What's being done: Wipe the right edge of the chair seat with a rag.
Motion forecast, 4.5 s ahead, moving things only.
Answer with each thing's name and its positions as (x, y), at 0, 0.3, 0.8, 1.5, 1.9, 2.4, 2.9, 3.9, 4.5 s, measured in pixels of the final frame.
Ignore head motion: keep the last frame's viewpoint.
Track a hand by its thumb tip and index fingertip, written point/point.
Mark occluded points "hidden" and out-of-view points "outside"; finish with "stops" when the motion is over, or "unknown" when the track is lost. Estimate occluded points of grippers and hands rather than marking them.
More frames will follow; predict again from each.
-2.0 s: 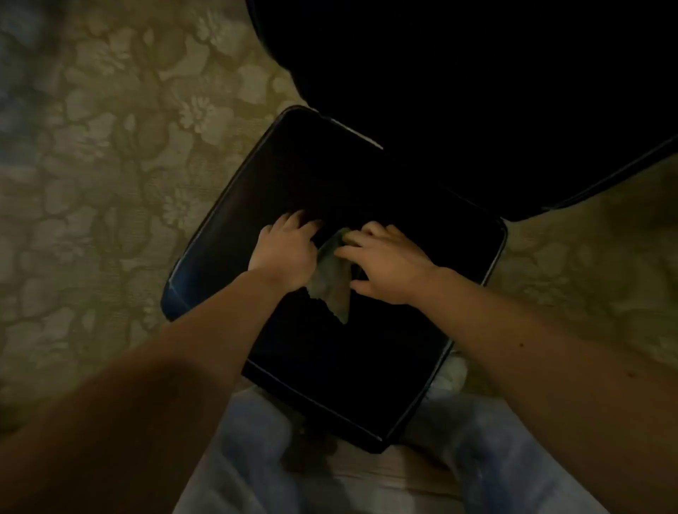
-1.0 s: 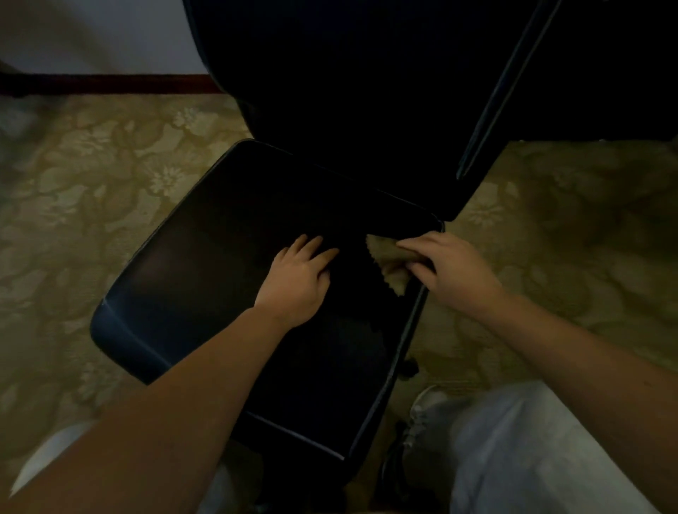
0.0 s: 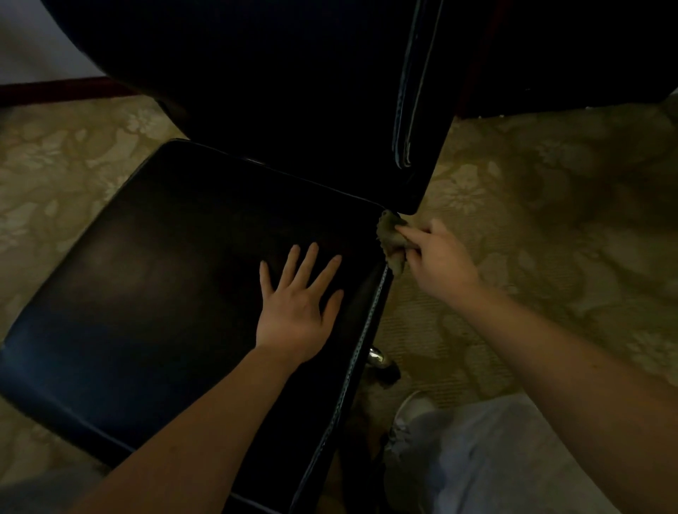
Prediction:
olive-green rag: (393, 241) (392, 236) (391, 236) (391, 244) (390, 250) (387, 256) (385, 244) (382, 234) (380, 218)
black leather swivel chair: (207, 300) (210, 295) (214, 294) (211, 296) (210, 297) (211, 296) (212, 295) (212, 295) (219, 292)
right hand: (407, 246)/(395, 223) (404, 245)/(396, 221) (403, 243)/(392, 222) (404, 246)/(391, 231) (399, 257)/(388, 243) (395, 260)/(390, 256) (394, 253)/(395, 250) (391, 242)/(388, 239) (390, 225)/(386, 220)

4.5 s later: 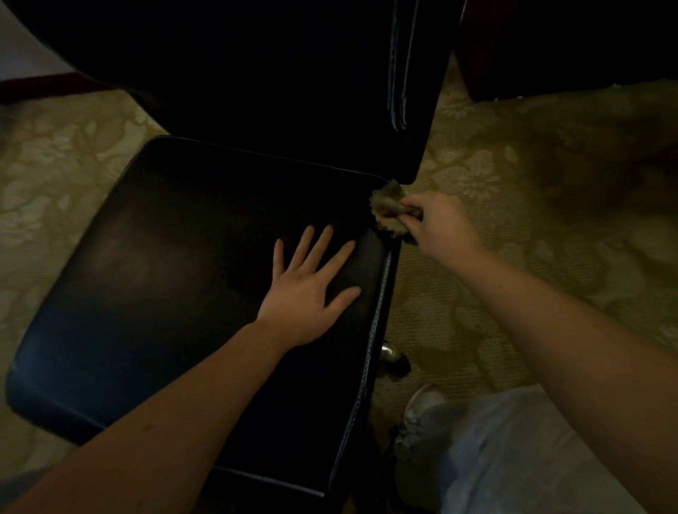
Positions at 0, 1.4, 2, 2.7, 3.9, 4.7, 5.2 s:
olive-green rag: (389, 208) (387, 214) (384, 213) (383, 222) (380, 221) (382, 219) (379, 226)
left hand: (355, 286)/(351, 239) (357, 279)/(351, 234) (358, 271)/(351, 227) (359, 269)/(351, 226) (359, 260)/(348, 219) (347, 287)/(341, 237) (349, 289)/(341, 239)
right hand: (399, 214)/(394, 210) (395, 223)/(394, 218) (392, 221)/(393, 218) (393, 229)/(390, 224) (389, 230)/(385, 221) (391, 227)/(387, 216) (387, 234)/(383, 224)

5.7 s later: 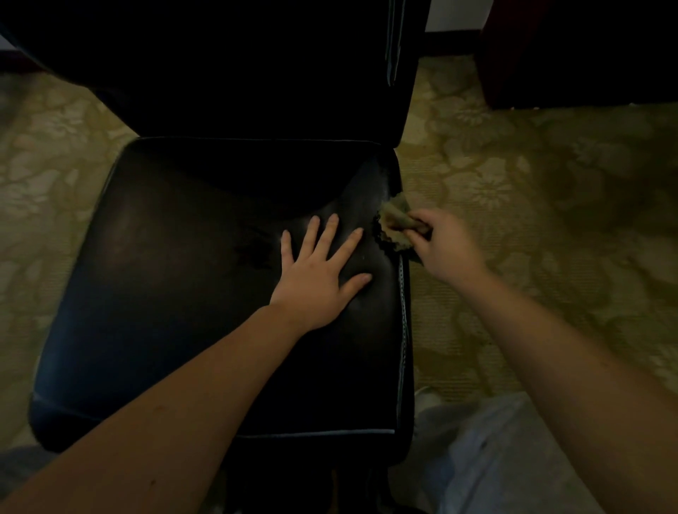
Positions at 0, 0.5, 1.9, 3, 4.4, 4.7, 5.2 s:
olive-green rag: (396, 220) (402, 226) (393, 229) (396, 233) (398, 243) (395, 233) (398, 238)
left hand: (368, 272)/(358, 224) (359, 285)/(361, 240) (361, 278)/(354, 234) (361, 271)/(355, 231) stops
right hand: (404, 230)/(399, 219) (409, 235)/(402, 226) (402, 235)/(397, 226) (403, 242)/(398, 230) (408, 250)/(398, 236) (401, 242)/(395, 227) (404, 246)/(396, 233)

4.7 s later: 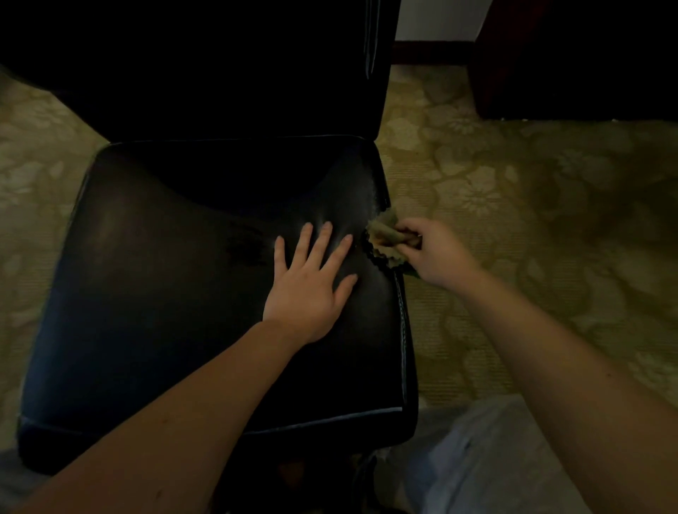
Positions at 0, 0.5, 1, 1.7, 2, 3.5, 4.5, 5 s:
olive-green rag: (387, 237) (389, 243) (391, 256) (390, 246) (397, 260) (396, 273) (398, 273) (402, 281)
left hand: (353, 272)/(346, 231) (352, 272)/(347, 230) (352, 273)/(347, 232) (353, 272)/(349, 231) (347, 294)/(339, 244) (341, 344)/(336, 285) (348, 339)/(338, 278) (347, 339)/(337, 277)
right hand: (393, 246)/(386, 232) (396, 250)/(388, 237) (399, 263)/(390, 252) (397, 253)/(391, 237) (402, 267)/(399, 256) (402, 282)/(396, 277) (405, 281)/(396, 272) (408, 289)/(400, 284)

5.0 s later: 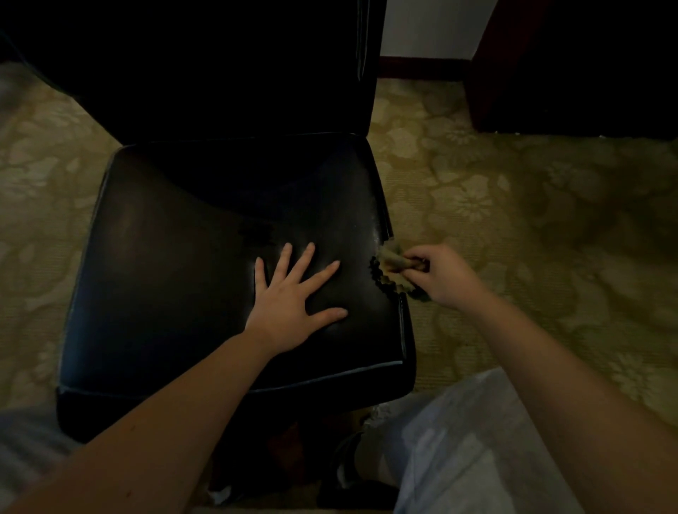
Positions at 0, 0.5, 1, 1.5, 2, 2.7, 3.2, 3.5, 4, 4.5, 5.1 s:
left hand: (345, 309)/(337, 259) (346, 309)/(337, 259) (344, 307)/(338, 258) (344, 306)/(338, 257) (347, 305)/(338, 256) (350, 298)/(341, 250) stops
right hand: (400, 272)/(393, 267) (398, 272)/(395, 268) (397, 270)/(392, 265) (398, 268)/(393, 263) (402, 276)/(395, 268) (402, 260)/(396, 254) (402, 261)/(398, 252) (407, 278)/(400, 270) (409, 279)/(401, 272) (409, 282)/(403, 274) (406, 275)/(401, 264)

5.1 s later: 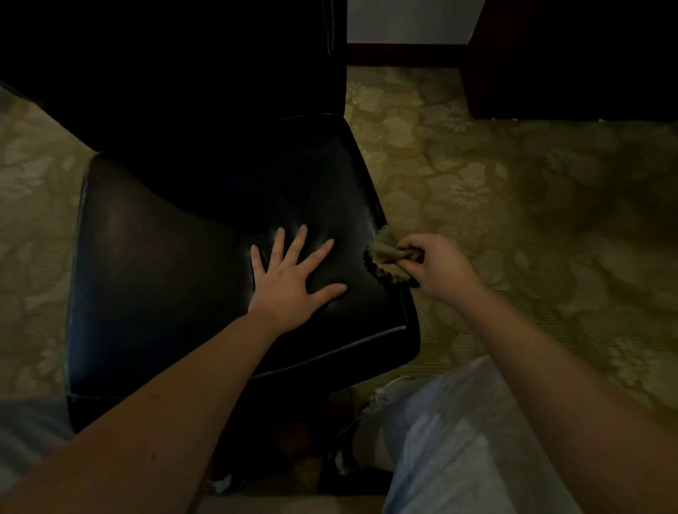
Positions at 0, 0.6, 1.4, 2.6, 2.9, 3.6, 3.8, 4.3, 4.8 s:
olive-green rag: (389, 254) (386, 256) (403, 273) (402, 257) (409, 274) (403, 264) (413, 274) (413, 267) (416, 269)
left hand: (341, 283)/(331, 237) (342, 283)/(332, 237) (346, 278)/(332, 233) (350, 268)/(333, 226) (350, 269)/(333, 227) (350, 268)/(333, 225) (351, 267)/(333, 225) stops
right hand: (397, 262)/(392, 252) (396, 263)/(392, 253) (409, 280)/(406, 273) (409, 263)/(403, 249) (419, 280)/(414, 269) (411, 268)/(406, 257) (421, 279)/(419, 273) (423, 273)/(422, 269) (424, 276)/(423, 276)

